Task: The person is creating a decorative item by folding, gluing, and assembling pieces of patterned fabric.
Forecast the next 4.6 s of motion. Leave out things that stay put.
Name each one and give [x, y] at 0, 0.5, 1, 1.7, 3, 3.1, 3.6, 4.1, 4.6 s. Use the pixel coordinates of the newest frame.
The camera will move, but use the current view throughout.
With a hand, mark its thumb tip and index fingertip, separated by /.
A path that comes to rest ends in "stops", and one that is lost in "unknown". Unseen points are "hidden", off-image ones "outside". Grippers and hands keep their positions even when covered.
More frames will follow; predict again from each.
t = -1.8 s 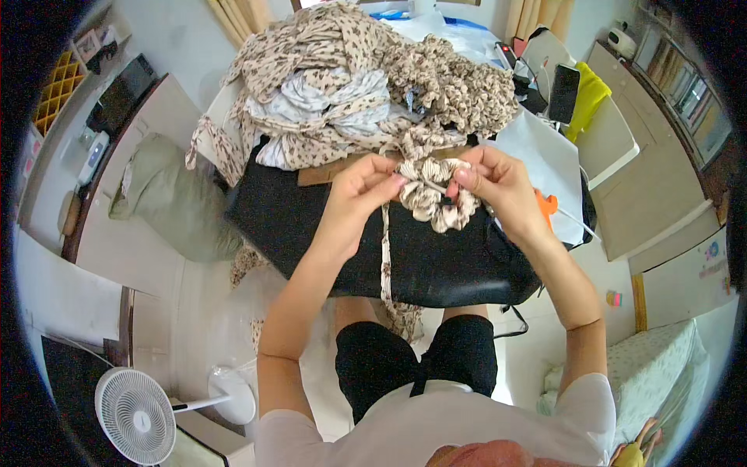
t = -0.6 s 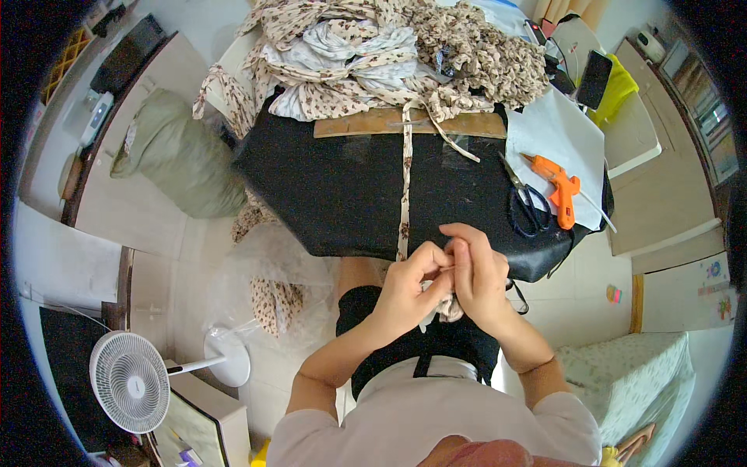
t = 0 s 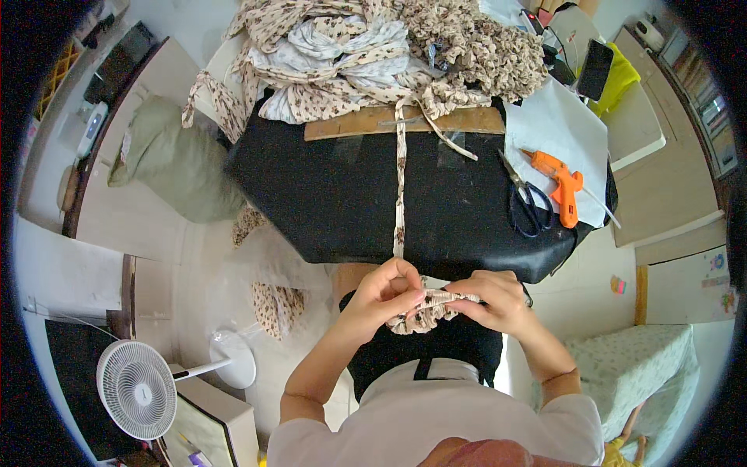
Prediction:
patterned fabric scrunchie: [423, 314] [436, 294] [443, 281] [442, 286] [446, 344] [452, 346] [461, 346] [451, 350] [446, 342]
wide patterned fabric bow piece: hidden hidden outside outside [394, 332] [389, 330] [460, 315] [453, 301] [448, 306]
left hand: [422, 293]/[416, 287] [437, 270]/[435, 256] [424, 195]/[424, 188] outside [347, 328]/[358, 316] [342, 324]/[354, 315] [442, 334]/[442, 332] [445, 328]/[444, 317] [449, 333]/[445, 317]
right hand: [449, 307]/[453, 290] [453, 288]/[460, 279] [455, 270]/[464, 264] [456, 268]/[464, 261] [447, 340]/[447, 326] [455, 340]/[454, 325] [467, 343]/[468, 331] [455, 337]/[461, 329] [451, 330]/[459, 323]

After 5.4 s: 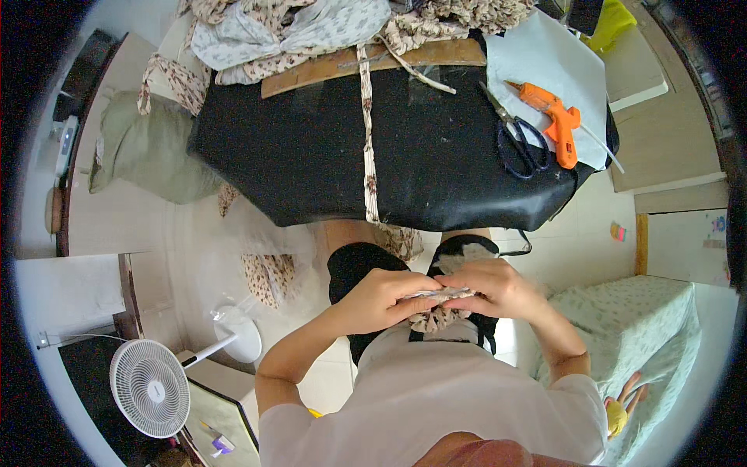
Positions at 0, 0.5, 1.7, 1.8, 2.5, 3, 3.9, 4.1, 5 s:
patterned fabric scrunchie: [438, 318] [425, 293] [426, 312] [427, 316] [412, 300] [411, 291] [409, 288] [410, 289] [407, 283]
wide patterned fabric bow piece: [444, 293] [429, 256] [419, 278] [419, 285] [411, 275] [406, 276] [411, 274] [410, 276] [399, 277]
long narrow patterned fabric strip: [368, 131] [368, 131] [369, 137] [372, 144] [385, 144] [389, 147] [395, 150] [394, 150] [384, 149]
left hand: [435, 306]/[440, 292] [394, 70]/[379, 75] [370, 162]/[389, 176] [376, 193]/[393, 200] [407, 236]/[404, 234] [404, 243]/[402, 241] [412, 248]/[406, 247] [410, 248]/[405, 244] [398, 256]/[390, 255]
right hand: [451, 306]/[448, 285] [441, 282]/[445, 270] [438, 301]/[442, 288] [438, 303]/[441, 290] [428, 288]/[429, 273] [431, 284]/[427, 270] [433, 283]/[425, 270] [436, 286]/[426, 272] [430, 283]/[420, 266]

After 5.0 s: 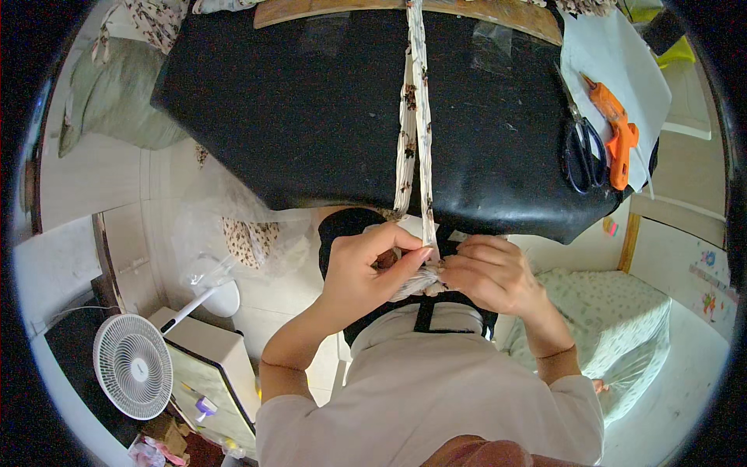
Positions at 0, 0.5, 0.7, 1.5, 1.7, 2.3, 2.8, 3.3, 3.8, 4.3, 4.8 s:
patterned fabric scrunchie: [430, 287] [433, 286] [433, 294] [444, 297] [436, 303] [427, 312] [436, 289] [452, 288] [440, 231] [422, 246] [419, 259]
wide patterned fabric bow piece: [420, 279] [423, 276] [442, 274] [435, 266] [438, 268] [421, 271] [425, 263] [432, 277] [439, 290] [409, 298] [417, 281]
long narrow patterned fabric strip: [423, 117] [428, 117] [430, 122] [427, 119] [427, 119] [436, 126] [439, 121] [433, 113] [427, 108] stops
left hand: [424, 255]/[414, 253] [433, 255]/[425, 252] [435, 259]/[428, 247] [442, 287]/[422, 197] [436, 278]/[407, 238] [444, 285]/[404, 251] [433, 309]/[432, 258] [425, 272]/[443, 264] [433, 253]/[432, 233] [409, 239]/[417, 223] [410, 254]/[397, 244]
right hand: [455, 289]/[449, 272] [455, 286]/[451, 270] [451, 287]/[459, 265] [447, 273]/[465, 242] [458, 292]/[466, 245] [454, 291]/[449, 288] [468, 282]/[461, 268] [469, 269]/[467, 255] [459, 251]/[455, 223] [466, 263]/[459, 250] [463, 266]/[456, 247]

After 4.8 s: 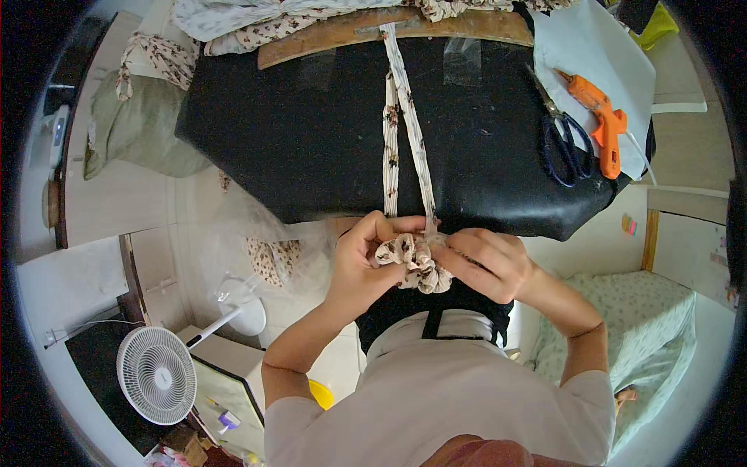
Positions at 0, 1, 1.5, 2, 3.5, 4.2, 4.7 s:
patterned fabric scrunchie: [414, 262] [428, 276] [415, 274] [421, 254] outside outside [161, 63]
wide patterned fabric bow piece: [414, 282] [426, 249] [415, 244] hidden [330, 81] [273, 55] [214, 160]
long narrow patterned fabric strip: [412, 123] [408, 124] [404, 123] [403, 121] hidden [396, 98] [395, 104]
left hand: [407, 258]/[394, 249] [433, 276]/[402, 264] [425, 259]/[399, 255] [414, 245]/[398, 236] outside outside [145, 94]/[158, 45]
right hand: [458, 267]/[445, 247] [457, 260]/[450, 243] [455, 272]/[450, 270] [470, 266]/[462, 247] [622, 124]/[599, 122] [443, 58]/[451, 61] [390, 73]/[397, 92]

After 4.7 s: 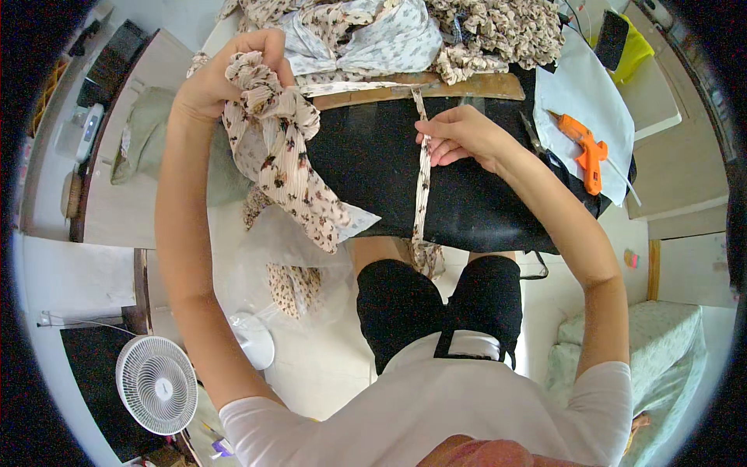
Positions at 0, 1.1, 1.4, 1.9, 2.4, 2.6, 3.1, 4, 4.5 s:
patterned fabric scrunchie: [259, 84] [421, 264] [428, 265] [433, 266] [430, 270] [435, 268] [432, 268] [430, 269] [422, 280]
wide patterned fabric bow piece: [289, 169] [450, 280] [442, 285] hidden hidden hidden hidden hidden hidden
long narrow patterned fabric strip: [424, 146] [416, 165] [420, 162] [420, 165] [418, 163] [425, 164] stops
orange hot glue gun: [588, 148] [588, 148] [588, 148] [588, 148] [587, 147] [595, 147] [600, 131] [547, 202] [488, 306]
left hand: [243, 104]/[258, 69] [415, 268]/[404, 258] [420, 269]/[408, 261] [426, 273]/[411, 265] [423, 274]/[410, 266] [428, 274]/[416, 266] [430, 273]/[415, 266] [427, 273]/[410, 265] [427, 269]/[406, 264]
right hand: [418, 124]/[422, 140] [547, 229]/[546, 218] [575, 180]/[581, 168] [561, 171]/[570, 161] [584, 175]/[602, 175] [601, 166]/[588, 168] [603, 162]/[593, 141] [529, 233]/[526, 200] [467, 318]/[466, 302]

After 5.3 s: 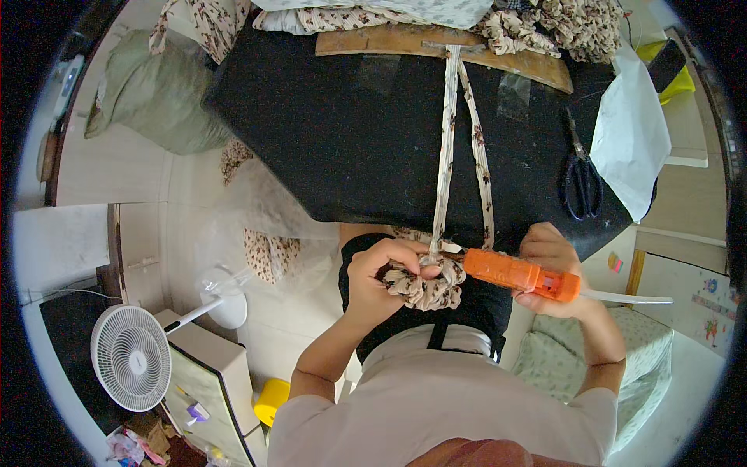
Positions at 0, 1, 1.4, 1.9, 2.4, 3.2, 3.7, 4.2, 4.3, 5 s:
orange hot glue gun: [519, 274] [518, 262] [519, 258] [534, 256] [514, 272] [640, 183] [618, 173] stops
dark-handled scissors: [580, 170] [580, 170] [580, 170] [580, 170] [580, 170] [580, 170] [582, 169] [550, 256] [540, 258] [491, 249]
left hand: [436, 275]/[416, 269] [435, 278]/[417, 271] [437, 279]/[416, 274] [431, 279]/[410, 272] [427, 276]/[398, 271] [430, 276]/[412, 272] [435, 275]/[417, 269] [433, 273]/[416, 269] [434, 272]/[416, 268] [432, 279]/[408, 273]
right hand: [511, 300]/[523, 276] [512, 294]/[519, 269] [510, 293]/[519, 270] [524, 291]/[535, 272] [519, 299]/[511, 288] [654, 171]/[627, 165] [586, 198]/[596, 177] [554, 307]/[549, 263] [544, 313]/[541, 274] [491, 294]/[525, 267]

